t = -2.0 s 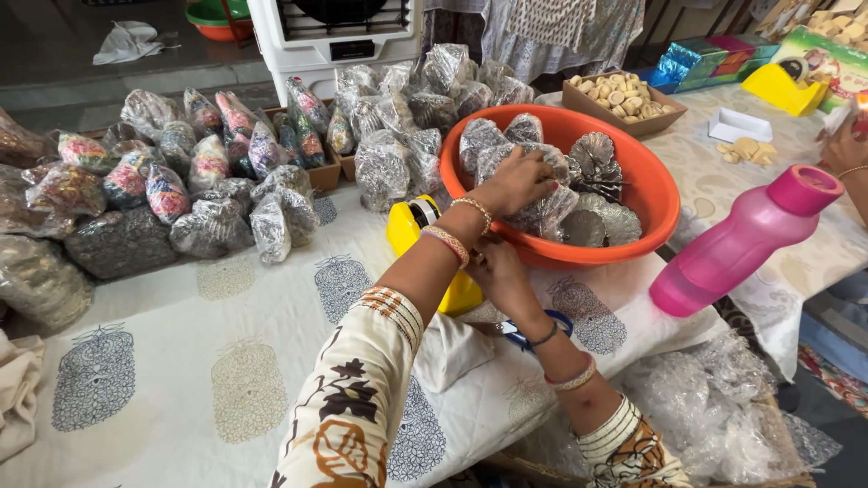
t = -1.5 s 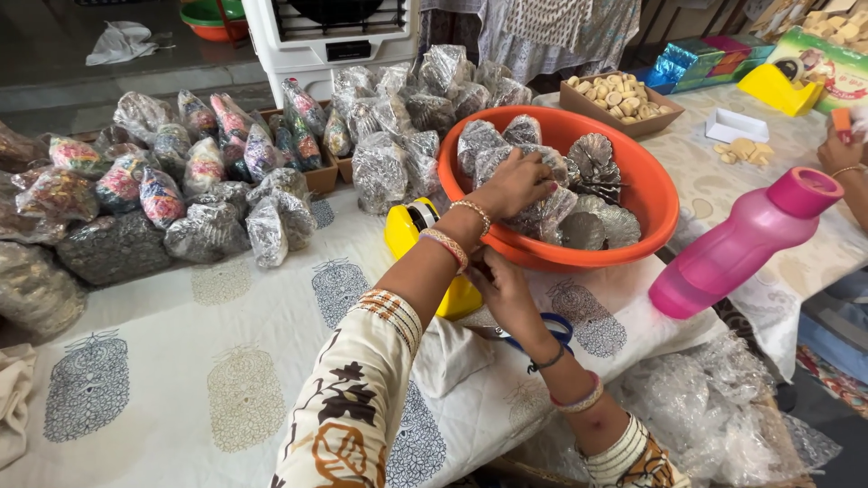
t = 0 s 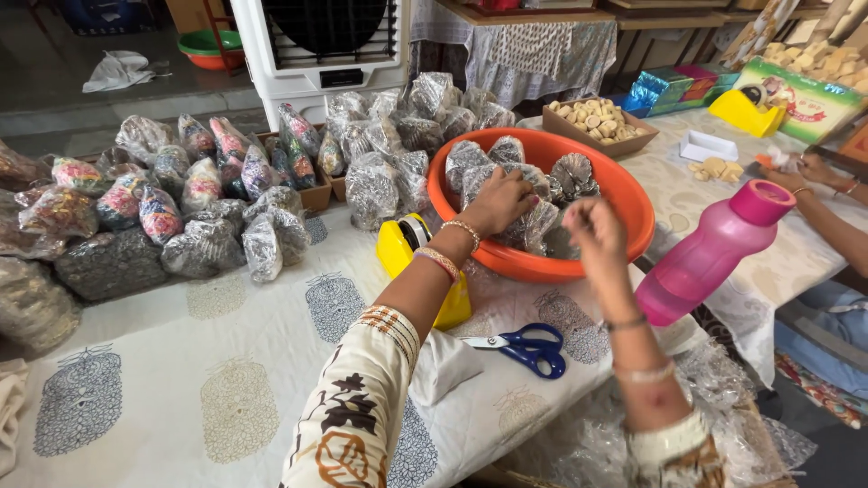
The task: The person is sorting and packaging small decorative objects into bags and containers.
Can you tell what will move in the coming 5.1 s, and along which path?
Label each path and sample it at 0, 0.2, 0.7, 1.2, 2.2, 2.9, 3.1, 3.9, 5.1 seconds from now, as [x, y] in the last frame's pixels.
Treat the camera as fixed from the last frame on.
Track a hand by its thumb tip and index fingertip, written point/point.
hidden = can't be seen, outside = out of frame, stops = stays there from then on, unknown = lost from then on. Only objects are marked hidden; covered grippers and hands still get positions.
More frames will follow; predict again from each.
white bundle of plastic bags: [443, 366] [443, 366] [443, 366] [443, 366] [443, 366] [443, 366] [443, 366] hidden [509, 338]
left hand: [537, 203]/[531, 196] [535, 201]/[529, 194] [534, 200]/[531, 191] [535, 199]/[531, 190] [537, 191]/[536, 181] [520, 184]/[514, 171] [474, 207]/[473, 194] [360, 429]/[363, 366] [346, 393]/[335, 340]
right hand: [569, 214]/[570, 215] [554, 178]/[553, 176] [552, 176]/[550, 178] [548, 188]/[549, 190] [548, 195]/[542, 191] [574, 160]/[561, 176] [594, 148]/[582, 168] [428, 409]/[410, 379] [500, 354]/[508, 339]

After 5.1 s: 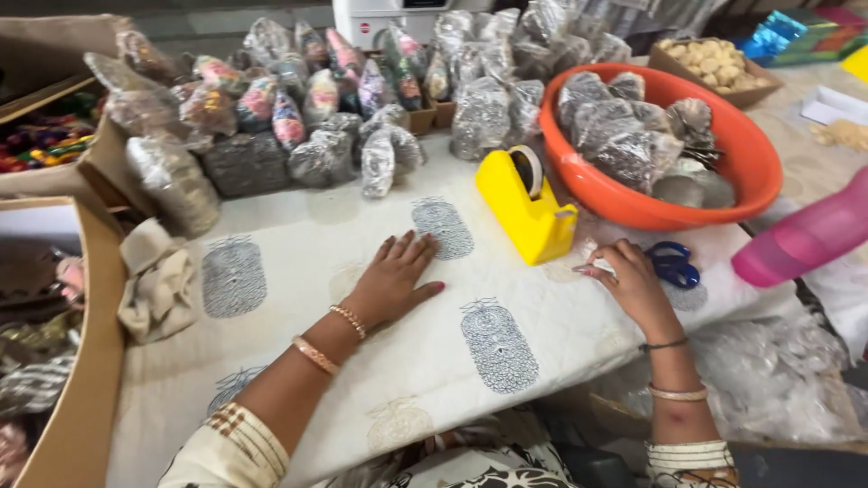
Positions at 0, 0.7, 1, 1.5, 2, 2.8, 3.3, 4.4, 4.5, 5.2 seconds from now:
small clear plastic bag: hidden hidden [637, 241] [618, 228] [601, 216] [407, 217] [395, 232] [403, 218] [396, 228] [368, 262]
left hand: [442, 286]/[432, 240] [441, 286]/[436, 240] [443, 284]/[440, 238] [441, 283]/[440, 238] [443, 284]/[439, 241] [379, 209]/[380, 206] [370, 204]/[367, 201] [378, 221]/[369, 215] [363, 219]/[352, 211] [318, 213]/[317, 204]
right hand: [585, 273]/[594, 261] [632, 252]/[630, 240] [671, 262]/[669, 257] [590, 221]/[589, 204] [641, 220]/[641, 221] [420, 178]/[418, 184] [408, 214]/[401, 219] [425, 185]/[424, 193] [417, 204]/[416, 209] [402, 284]/[399, 278]

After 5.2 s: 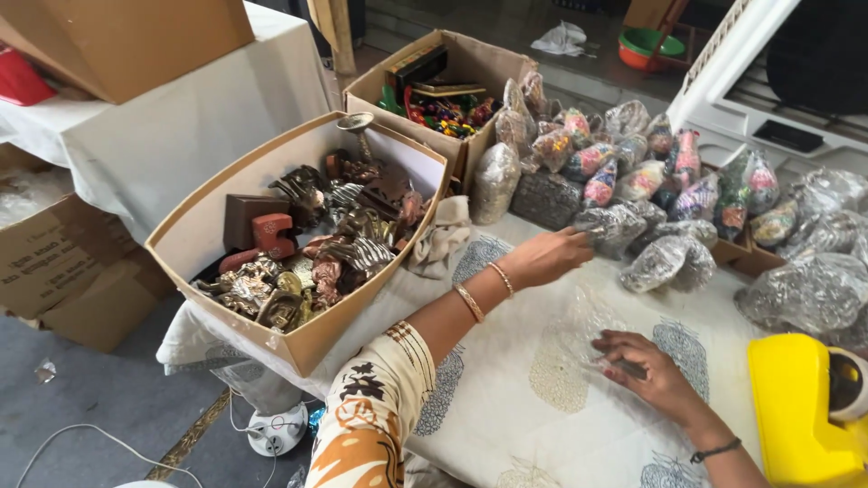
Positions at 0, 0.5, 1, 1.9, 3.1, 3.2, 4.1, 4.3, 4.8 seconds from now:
small clear plastic bag: [586, 332] [597, 321] [610, 327] [619, 333] [612, 321] [611, 323] [598, 323] [596, 322] [603, 325]
small copper figurine: [411, 210] hidden hidden hidden hidden hidden [402, 202] [396, 179] [335, 177]
left hand: [579, 266]/[584, 258] [622, 161]/[631, 144] [412, 175]/[414, 163] [396, 215]/[385, 211] [421, 202]/[424, 201] [424, 202]/[426, 198] [406, 193]/[414, 181] [395, 157]/[405, 148] [350, 160]/[362, 163]
right hand: [604, 374]/[603, 367] [618, 359]/[608, 339] [626, 362]/[620, 352] [643, 346]/[627, 343] [630, 362]/[619, 351] [629, 361]/[620, 349] [617, 363]/[607, 348] [613, 364]/[600, 351] [622, 369]/[609, 350]

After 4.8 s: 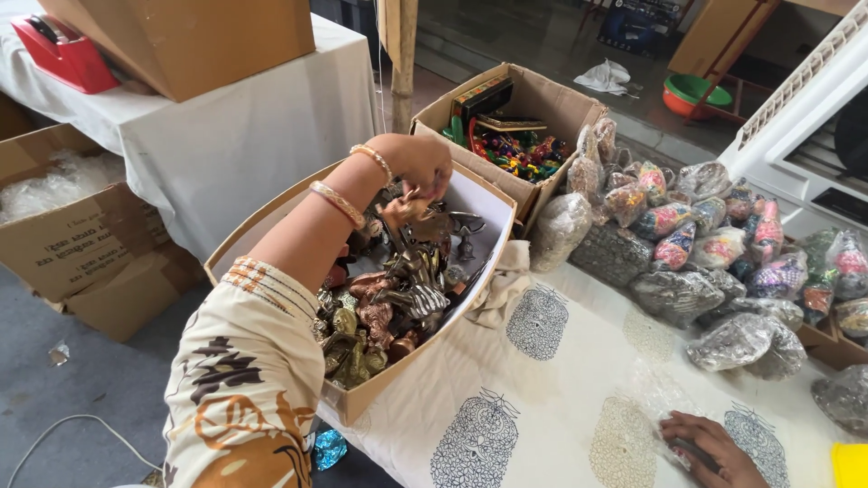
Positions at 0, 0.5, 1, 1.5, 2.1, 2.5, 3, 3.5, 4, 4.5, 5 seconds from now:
small copper figurine: [403, 210] [404, 223] [406, 235] stops
small round shiny ornament: hidden hidden hidden hidden hidden hidden hidden [481, 223] [487, 223] [478, 228] [472, 244]
left hand: [423, 195]/[434, 199] [460, 248]/[468, 207] [406, 235]/[415, 222] [463, 277]/[460, 266] [464, 259]/[462, 256] [458, 253]/[471, 252] [454, 268]/[458, 255] [463, 236]/[496, 213] [495, 221]/[476, 229] [491, 217]/[465, 232] [482, 236]/[474, 233]

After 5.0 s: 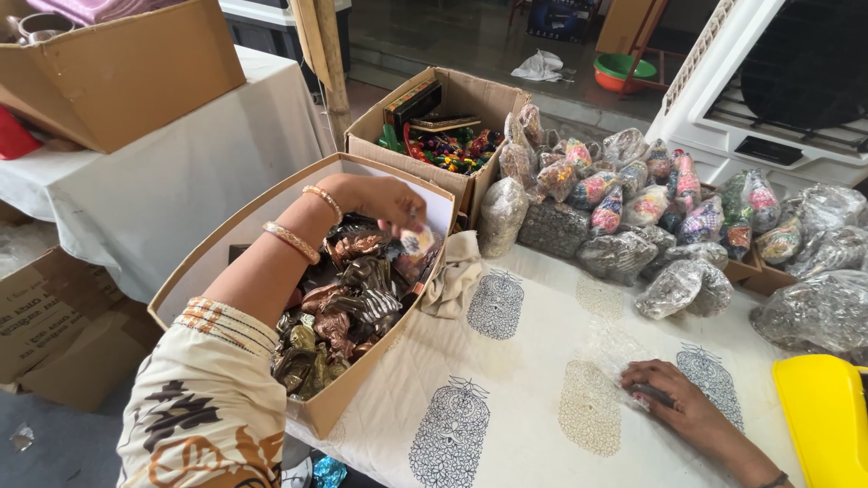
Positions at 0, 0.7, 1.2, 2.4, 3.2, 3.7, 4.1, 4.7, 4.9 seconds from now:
small clear plastic bag: [616, 355] [614, 357] [624, 361] [733, 352] [671, 365] [697, 363] [601, 376] [606, 364] [607, 364]
left hand: [422, 231]/[416, 229] [356, 305]/[389, 280] [368, 320]/[396, 289] [362, 286]/[365, 270] [392, 254]/[386, 251] [342, 251]/[348, 234] [361, 287]/[378, 266] [356, 243]/[357, 240] [359, 248]/[360, 244]
right hand: [636, 399]/[624, 386] [639, 402]/[623, 384] [667, 393]/[636, 387] [770, 333]/[768, 333] [699, 343]/[692, 345] [709, 344]/[715, 335] [607, 378]/[607, 366] [624, 362]/[616, 364] [628, 359]/[616, 365]

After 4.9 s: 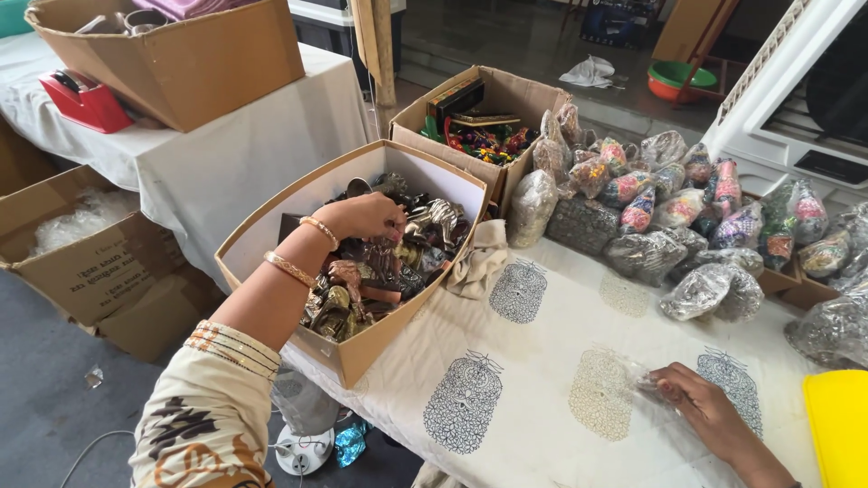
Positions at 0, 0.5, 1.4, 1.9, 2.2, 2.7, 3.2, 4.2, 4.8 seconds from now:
small clear plastic bag: [640, 384] [667, 394] [666, 405] [661, 397] [668, 399] [675, 410] [672, 408] [665, 398] [678, 407]
small gold figurine: hidden [394, 245] [401, 245] [387, 205] [341, 232] hidden hidden hidden hidden
small patterned metal box: hidden [409, 278] [409, 278] [409, 278] [409, 278] [409, 278] [410, 280] [411, 275] [561, 261]
left hand: [398, 241]/[399, 238] [398, 246]/[401, 228] [399, 223]/[394, 217] [378, 170]/[383, 174] [362, 200]/[360, 202] [415, 249]/[410, 235] [403, 287]/[398, 262] [394, 289]/[400, 257] [542, 274]/[569, 236]
right hand: [664, 380]/[650, 386] [703, 370]/[669, 381] [685, 378]/[663, 395] [684, 377]/[663, 394] [695, 377]/[677, 393] [706, 393]/[691, 408] [699, 391]/[690, 406] [692, 376]/[668, 382] [681, 371]/[674, 359]

